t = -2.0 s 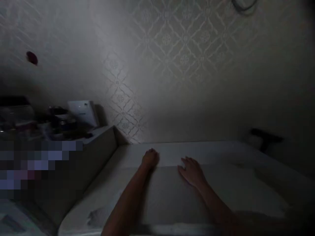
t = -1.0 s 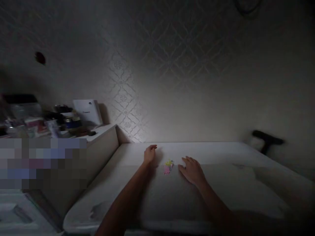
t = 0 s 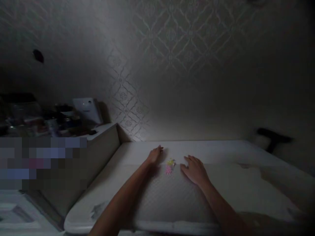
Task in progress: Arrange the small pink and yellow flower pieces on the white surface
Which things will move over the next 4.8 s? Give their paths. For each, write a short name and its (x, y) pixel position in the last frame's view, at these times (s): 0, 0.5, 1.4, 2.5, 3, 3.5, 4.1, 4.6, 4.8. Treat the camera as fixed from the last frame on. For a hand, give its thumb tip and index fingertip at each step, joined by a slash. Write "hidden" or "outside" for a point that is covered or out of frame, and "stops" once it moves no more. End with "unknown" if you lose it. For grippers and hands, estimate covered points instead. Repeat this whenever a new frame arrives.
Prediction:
left hand: (162, 145)/(166, 150) (169, 144)/(176, 148) (165, 155)/(165, 151) stops
right hand: (183, 165)/(184, 158) (183, 164)/(184, 158) (183, 164)/(182, 157) (218, 156)/(214, 156) (211, 156)/(205, 151) (183, 180)/(177, 173) (222, 160)/(219, 160) (220, 155)/(214, 152) (198, 163)/(190, 157)

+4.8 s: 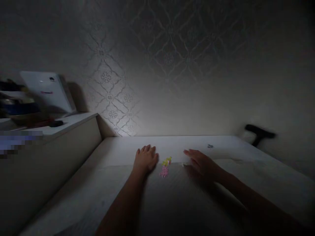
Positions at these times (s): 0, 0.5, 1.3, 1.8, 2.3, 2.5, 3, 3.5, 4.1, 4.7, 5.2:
yellow flower pieces: (166, 162) (166, 162) (166, 162) (166, 162) (166, 162) (166, 162) (166, 162) (166, 162) (194, 157) (214, 153) (213, 153)
right hand: (193, 160)/(184, 153) (173, 167)/(166, 159) (177, 168)/(168, 159) (211, 164)/(203, 154) (216, 149)/(210, 146) (215, 150)/(208, 147) (188, 166)/(179, 157) (171, 177)/(163, 163) (203, 172)/(196, 166) (215, 154)/(209, 153) (211, 154)/(205, 152)

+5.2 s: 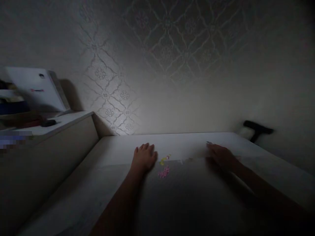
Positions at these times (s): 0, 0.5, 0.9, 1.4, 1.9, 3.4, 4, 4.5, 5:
right hand: (210, 151)/(203, 149) (164, 171)/(158, 165) (166, 165)/(162, 166) (180, 174)/(175, 175) (213, 165)/(204, 161) (184, 166)/(181, 156) (173, 163)/(170, 154) (197, 170)/(193, 160) (219, 155)/(214, 151)

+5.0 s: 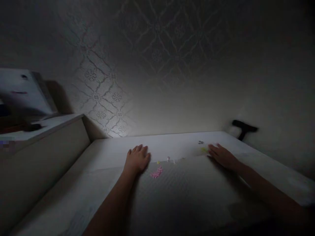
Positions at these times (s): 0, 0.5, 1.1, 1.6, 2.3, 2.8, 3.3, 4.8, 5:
right hand: (210, 153)/(206, 150) (208, 151)/(205, 149) (205, 151)/(199, 147) (163, 172)/(156, 162) (210, 163)/(204, 158) (212, 149)/(205, 142) unknown

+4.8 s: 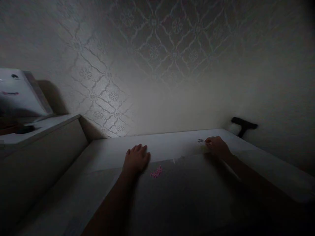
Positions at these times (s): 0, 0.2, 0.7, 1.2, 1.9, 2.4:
pink flower pieces: (157, 172) (157, 172) (157, 172) (155, 176) (212, 153) (216, 151)
right hand: (207, 142)/(205, 144) (207, 142)/(204, 143) (168, 181)/(159, 171) (162, 197)/(154, 177) (215, 157)/(209, 155) (177, 173)/(173, 161)

